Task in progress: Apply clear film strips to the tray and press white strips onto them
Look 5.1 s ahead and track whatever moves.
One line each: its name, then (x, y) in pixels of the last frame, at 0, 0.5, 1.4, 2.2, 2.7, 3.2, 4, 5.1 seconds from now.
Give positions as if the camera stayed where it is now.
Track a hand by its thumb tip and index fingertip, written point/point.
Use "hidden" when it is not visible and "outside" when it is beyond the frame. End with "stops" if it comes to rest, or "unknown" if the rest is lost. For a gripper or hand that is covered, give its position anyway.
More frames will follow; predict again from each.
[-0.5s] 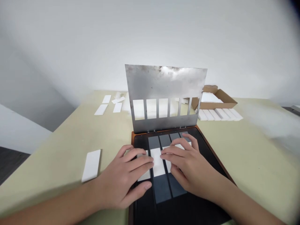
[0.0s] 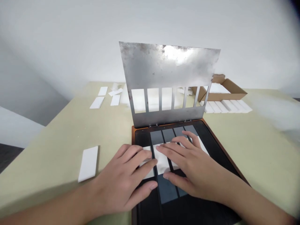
clear film strip: (163, 164) (164, 167) (163, 167) (163, 167) (163, 165) (161, 155) (160, 157) (160, 151)
left hand: (152, 178)/(159, 163) outside/(166, 200) outside/(167, 203) outside/(167, 202) (155, 217)/(166, 180) (161, 224)/(170, 182) (152, 179)/(160, 158) (157, 193)/(166, 173)
right hand: (166, 175)/(158, 152) (165, 171)/(158, 151) (165, 173)/(161, 157) (166, 177)/(161, 157) (165, 182)/(158, 147) (165, 162)/(156, 143) (157, 177)/(148, 145) (158, 151)/(158, 144)

